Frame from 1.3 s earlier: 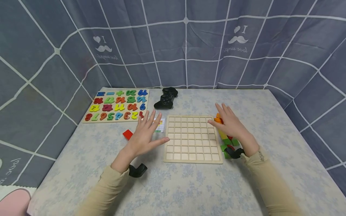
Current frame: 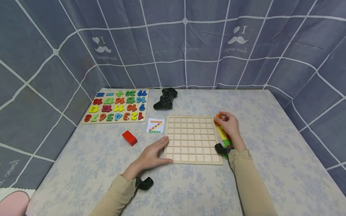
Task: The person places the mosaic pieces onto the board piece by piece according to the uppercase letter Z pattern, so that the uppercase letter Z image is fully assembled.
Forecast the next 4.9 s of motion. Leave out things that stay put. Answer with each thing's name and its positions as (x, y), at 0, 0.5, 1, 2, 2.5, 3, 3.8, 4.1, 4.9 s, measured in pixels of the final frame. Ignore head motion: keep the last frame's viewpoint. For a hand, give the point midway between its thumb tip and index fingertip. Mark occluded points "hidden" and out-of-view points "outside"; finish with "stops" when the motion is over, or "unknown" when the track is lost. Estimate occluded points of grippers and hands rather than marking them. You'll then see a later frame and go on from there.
orange square tile: (217, 122) (217, 120) (217, 120) (217, 120) (217, 121) (211, 117) (177, 125) stops
right hand: (216, 115) (215, 118) (215, 119) (217, 121) (218, 121) (211, 117) (176, 122) (180, 120) (216, 115)

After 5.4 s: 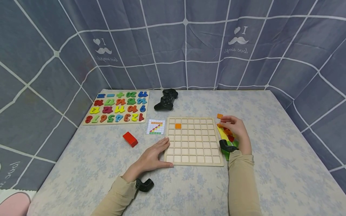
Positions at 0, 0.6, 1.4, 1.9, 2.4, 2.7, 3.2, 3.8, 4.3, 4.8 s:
orange square tile: (220, 125) (220, 125) (219, 125) (220, 125) (213, 120) (197, 119) (184, 126) stops
right hand: (219, 120) (219, 123) (218, 124) (218, 124) (213, 119) (198, 117) (183, 124) (194, 120) (208, 120) (222, 122)

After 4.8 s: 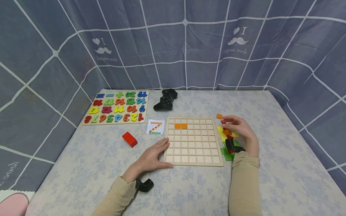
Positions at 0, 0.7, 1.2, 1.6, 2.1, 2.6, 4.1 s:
orange square tile: (226, 131) (226, 131) (226, 131) (226, 131) (218, 126) (195, 124) (190, 126)
right hand: (221, 122) (225, 126) (225, 130) (224, 130) (217, 124) (195, 120) (216, 120)

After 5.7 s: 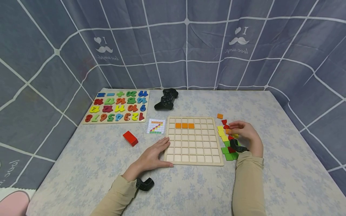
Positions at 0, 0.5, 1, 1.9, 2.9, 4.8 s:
orange square tile: (229, 131) (228, 131) (229, 130) (200, 122) (198, 126) (198, 126)
right hand: (226, 128) (227, 130) (228, 131) (200, 120) (208, 114) (219, 116)

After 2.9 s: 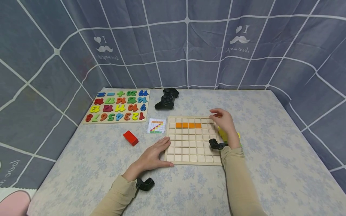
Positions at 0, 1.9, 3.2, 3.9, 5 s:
orange square tile: hidden (220, 115) (216, 114) (205, 125) (204, 125)
right hand: (209, 114) (220, 115) (216, 114) (204, 124) (217, 121)

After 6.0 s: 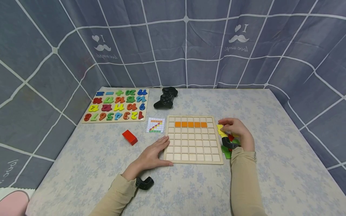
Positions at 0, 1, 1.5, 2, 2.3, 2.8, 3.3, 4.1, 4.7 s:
yellow square tile: (221, 127) (222, 127) (210, 127) (204, 130) stops
right hand: (219, 126) (220, 127) (209, 125) (204, 128) (209, 124) (223, 124) (228, 127) (232, 131) (232, 132)

